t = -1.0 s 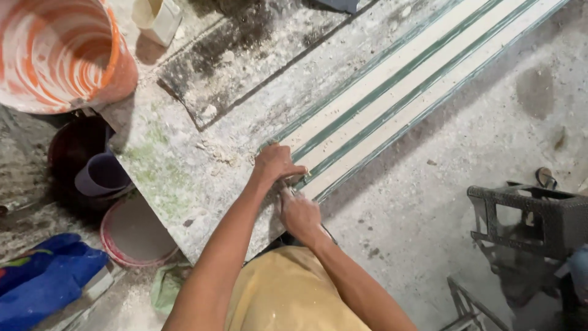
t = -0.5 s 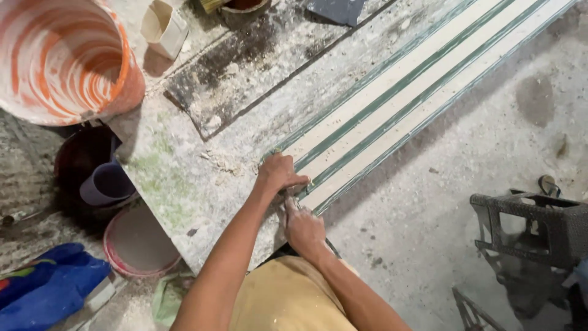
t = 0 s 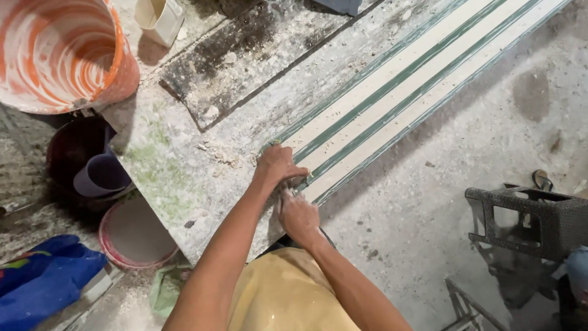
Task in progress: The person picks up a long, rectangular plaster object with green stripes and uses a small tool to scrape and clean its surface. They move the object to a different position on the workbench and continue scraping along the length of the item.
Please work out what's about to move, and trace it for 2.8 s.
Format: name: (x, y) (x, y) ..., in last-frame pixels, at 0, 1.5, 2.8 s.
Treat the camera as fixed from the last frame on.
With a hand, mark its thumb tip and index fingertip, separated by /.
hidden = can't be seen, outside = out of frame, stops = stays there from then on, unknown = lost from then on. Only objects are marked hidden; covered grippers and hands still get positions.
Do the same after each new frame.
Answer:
small metal scraper: (284, 188) (295, 204) (305, 220)
left hand: (312, 173)/(286, 159) (313, 173)/(288, 158) (281, 199)/(282, 176)
right hand: (281, 202)/(285, 192) (295, 221)/(293, 202) (311, 230)/(309, 212)

